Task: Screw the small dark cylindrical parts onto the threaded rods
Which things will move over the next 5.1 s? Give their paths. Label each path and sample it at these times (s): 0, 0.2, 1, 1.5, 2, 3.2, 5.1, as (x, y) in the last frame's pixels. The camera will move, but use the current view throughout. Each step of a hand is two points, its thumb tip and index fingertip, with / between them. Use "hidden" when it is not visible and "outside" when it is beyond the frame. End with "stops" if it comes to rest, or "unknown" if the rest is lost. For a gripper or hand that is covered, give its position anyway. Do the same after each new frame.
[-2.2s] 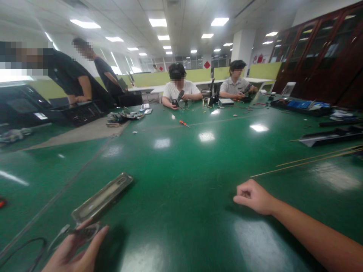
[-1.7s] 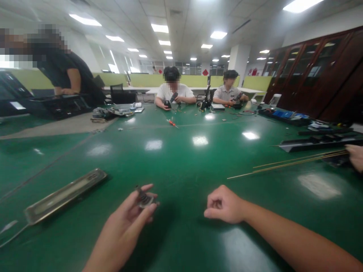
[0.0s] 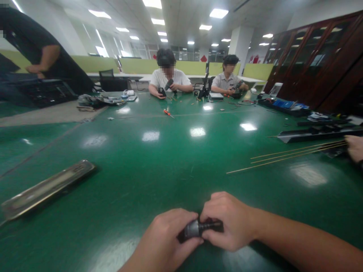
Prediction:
metal shaft with gray cylindrical head: (194, 229) (194, 228) (194, 229) (192, 227) (190, 226) (186, 222) outside
small dark coil spring: (208, 225) (207, 224) (208, 225) (208, 224) (208, 221) (211, 216) (181, 232)
left hand: (198, 240)/(201, 228) (197, 238)/(201, 227) (196, 238)/(200, 228) (193, 237)/(198, 226) (192, 234)/(197, 222) (189, 227)/(192, 215) unknown
right hand: (207, 238)/(204, 230) (205, 235)/(204, 229) (208, 235)/(207, 230) (209, 233)/(209, 228) (210, 231)/(210, 226) (212, 225)/(212, 221) (180, 257)/(176, 233)

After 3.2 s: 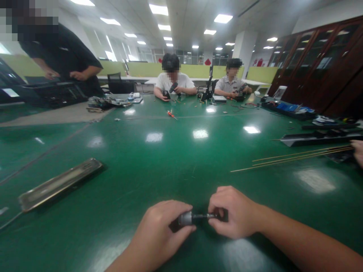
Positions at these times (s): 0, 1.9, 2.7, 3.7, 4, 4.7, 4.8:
metal shaft with gray cylindrical head: (188, 218) (21, 219) hidden hidden hidden hidden hidden
metal shaft with gray cylindrical head: hidden hidden hidden (42, 219) (89, 214) (168, 205) (182, 204)
small dark coil spring: (212, 215) (183, 230) hidden hidden hidden hidden hidden
right hand: (213, 224)/(213, 221) (181, 253)/(178, 231) (191, 240)/(183, 232) (190, 252)/(183, 240) (190, 251)/(183, 240) (199, 230)/(195, 223) (217, 197)/(208, 198)

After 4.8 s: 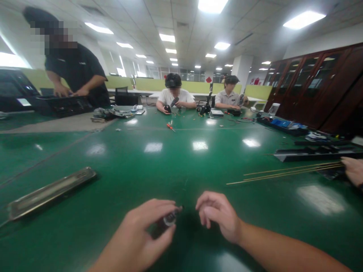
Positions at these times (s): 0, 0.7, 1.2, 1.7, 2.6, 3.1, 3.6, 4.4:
metal shaft with gray cylindrical head: (170, 218) (183, 237) (188, 242) (191, 251) (191, 252) (190, 250) (190, 249) (188, 247)
small dark coil spring: (175, 212) (193, 231) (202, 238) (204, 246) (204, 246) (204, 245) (204, 244) (204, 242)
left hand: (168, 223)/(174, 216) (182, 250)/(192, 230) (187, 253)/(194, 242) (190, 262)/(196, 251) (190, 262)/(196, 251) (190, 259)/(196, 250) (189, 259)/(195, 248) (187, 255)/(194, 246)
right hand: (204, 212)/(196, 213) (198, 267)/(194, 234) (199, 257)/(195, 242) (200, 258)/(199, 252) (202, 257)/(202, 254) (203, 257)/(204, 253) (202, 254)/(203, 250) (202, 253)/(202, 249)

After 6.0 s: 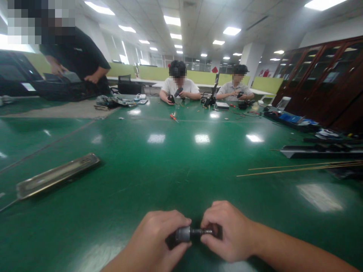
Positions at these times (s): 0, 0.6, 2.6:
metal shaft with gray cylindrical head: (185, 233) (184, 230) (12, 223)
small dark coil spring: (206, 231) (208, 229) (202, 237)
left hand: (184, 240)/(192, 230) (180, 237)/(188, 225) (193, 236)/(206, 223)
right hand: (205, 242)/(205, 237) (207, 238)/(207, 235) (208, 261)/(195, 240)

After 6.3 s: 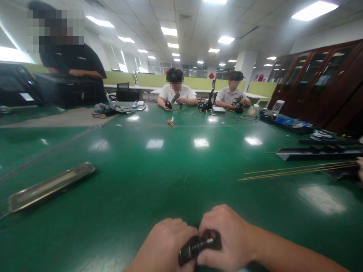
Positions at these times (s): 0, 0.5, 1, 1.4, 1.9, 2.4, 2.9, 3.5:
metal shaft with gray cylindrical head: (191, 249) (189, 236) (191, 241) (192, 240) (191, 238) stops
small dark coil spring: (201, 245) (201, 235) (204, 237) (205, 236) (204, 235) (204, 236) (205, 234) (204, 233)
left hand: (191, 261)/(196, 250) (189, 243)/(193, 236) (194, 245)/(194, 239) (195, 244)/(195, 239) (192, 242)/(195, 236) (193, 243)/(195, 236) (192, 241)/(195, 236) (191, 241)/(194, 232)
right hand: (199, 264)/(202, 245) (199, 253)/(198, 241) (199, 247)/(200, 243) (199, 246)/(200, 242) (200, 244)/(201, 241) (201, 243)/(203, 242) stops

